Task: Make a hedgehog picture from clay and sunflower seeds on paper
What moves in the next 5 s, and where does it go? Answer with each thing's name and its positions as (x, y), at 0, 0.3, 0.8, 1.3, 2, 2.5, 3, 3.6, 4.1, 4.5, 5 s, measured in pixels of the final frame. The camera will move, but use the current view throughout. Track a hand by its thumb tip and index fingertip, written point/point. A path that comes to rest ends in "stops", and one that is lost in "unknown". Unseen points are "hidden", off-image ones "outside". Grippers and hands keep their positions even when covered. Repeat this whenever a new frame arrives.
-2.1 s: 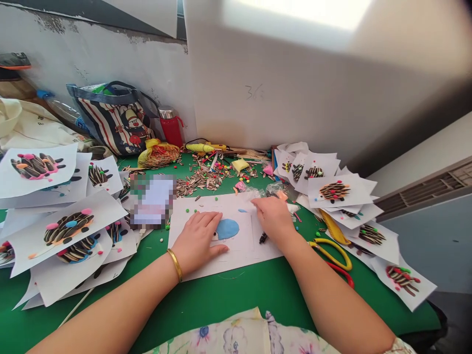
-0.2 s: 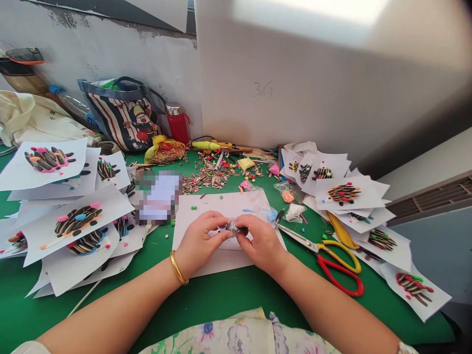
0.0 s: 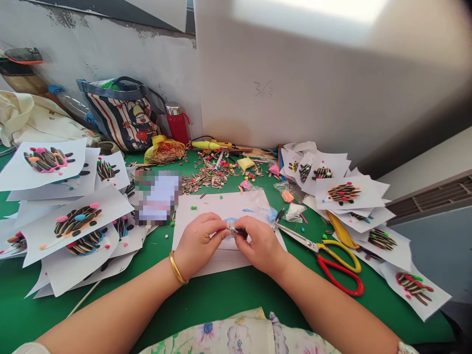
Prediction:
small plastic bag of black clay: (235, 229) (236, 229) (242, 220) (237, 225) (255, 193) stops
small piece of black clay: hidden hidden hidden hidden (223, 222) (226, 230) (226, 240) (245, 219) (240, 224) (242, 222) (243, 221)
left hand: (229, 229)/(230, 230) (229, 231)/(231, 229) (223, 221)/(225, 220) (224, 223)/(225, 224) (226, 218)/(222, 210) (228, 224)/(226, 217) (220, 219)/(226, 214) (222, 226)/(227, 216) (230, 248)/(234, 217) stops
right hand: (238, 234)/(234, 231) (239, 234)/(235, 232) (246, 225)/(244, 222) (242, 226)/(240, 224) (253, 211)/(247, 200) (245, 220)/(239, 222) (228, 244)/(231, 241) (248, 221)/(243, 219) (248, 228)/(241, 221) (249, 235)/(240, 220) (245, 238)/(240, 219)

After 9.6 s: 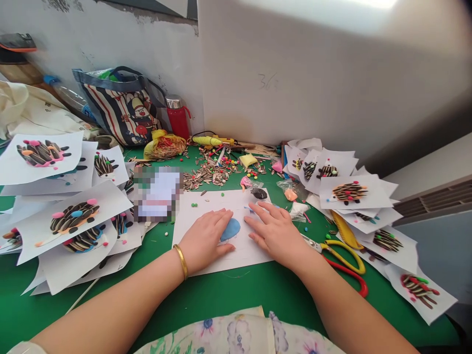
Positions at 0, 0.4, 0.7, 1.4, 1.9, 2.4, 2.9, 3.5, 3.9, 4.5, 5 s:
right hand: (251, 231)/(246, 218) (248, 234)/(245, 217) (245, 233)/(244, 223) (245, 234)/(245, 220) (258, 226)/(246, 216) (253, 230)/(244, 220) (251, 228)/(245, 221) (247, 237)/(242, 218) (282, 204)/(274, 198) (246, 220)/(242, 220) (260, 215)/(250, 208)

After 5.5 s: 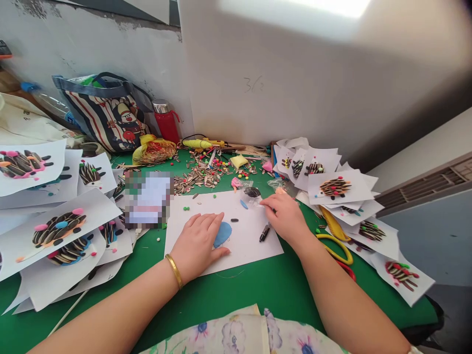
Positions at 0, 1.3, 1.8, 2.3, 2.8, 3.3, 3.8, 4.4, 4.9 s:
pink plastic clay knife: hidden (292, 197) (249, 217) (248, 215) (235, 215) (236, 217) (237, 219) (245, 219) (223, 229)
left hand: (226, 249)/(225, 216) (226, 247)/(225, 216) (227, 246)/(224, 215) (227, 246)/(225, 215) (227, 247)/(224, 215) (227, 247)/(224, 216) (227, 248)/(224, 216) (228, 245)/(225, 216) (223, 227)/(221, 225)
right hand: (267, 206)/(259, 204) (303, 208)/(302, 209) (259, 218)/(256, 223) (256, 218)/(249, 215) (246, 225)/(236, 215) (240, 225)/(233, 211) (246, 231)/(236, 219) (255, 225)/(239, 218) (244, 238)/(225, 232)

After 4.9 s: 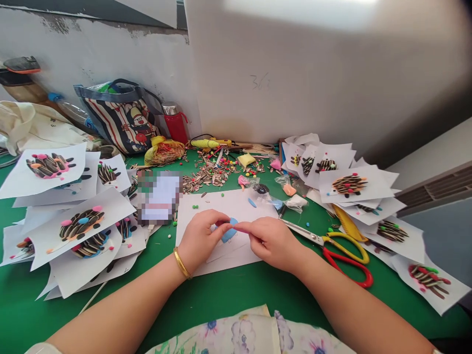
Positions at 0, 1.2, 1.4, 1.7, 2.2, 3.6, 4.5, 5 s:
small piece of black clay: hidden (242, 228) (232, 242) (234, 229) hidden (239, 225) stops
pink plastic clay knife: (232, 226) (260, 218) (264, 217) stops
left hand: (231, 224)/(230, 223) (233, 226)/(236, 218) (221, 210)/(223, 203) (221, 210)/(222, 202) (221, 210)/(222, 204) stops
right hand: (253, 235)/(233, 229) (245, 230)/(239, 229) (238, 241)/(234, 243) (239, 231)/(233, 230) (253, 257)/(248, 261) (246, 224)/(241, 226) (249, 227)/(238, 223) (250, 230)/(237, 224)

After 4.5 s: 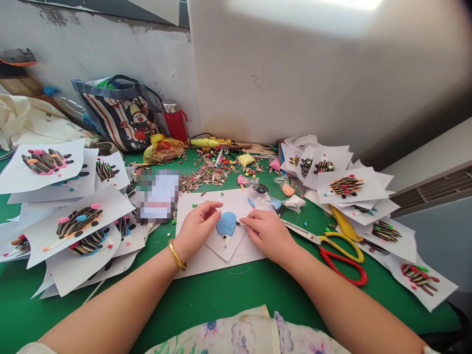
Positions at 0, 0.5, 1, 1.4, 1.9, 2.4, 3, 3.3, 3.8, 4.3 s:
small piece of black clay: hidden hidden hidden (228, 224) (233, 230) (238, 224) (236, 231) stops
left hand: (221, 212)/(223, 206) (221, 211)/(223, 206) (223, 211)/(222, 205) (230, 220)/(229, 208) (233, 225)/(234, 212) (222, 215)/(225, 208) (221, 217)/(224, 209) (220, 216)/(224, 209) (217, 213)/(220, 207) (217, 213)/(221, 207)
right hand: (249, 227)/(238, 222) (249, 229)/(236, 223) (248, 230)/(236, 222) (232, 233)/(230, 228) (235, 234)/(232, 234) (244, 228)/(238, 227) (238, 231)/(234, 233) (241, 237)/(233, 234) (248, 242)/(233, 236) (249, 241)/(234, 232)

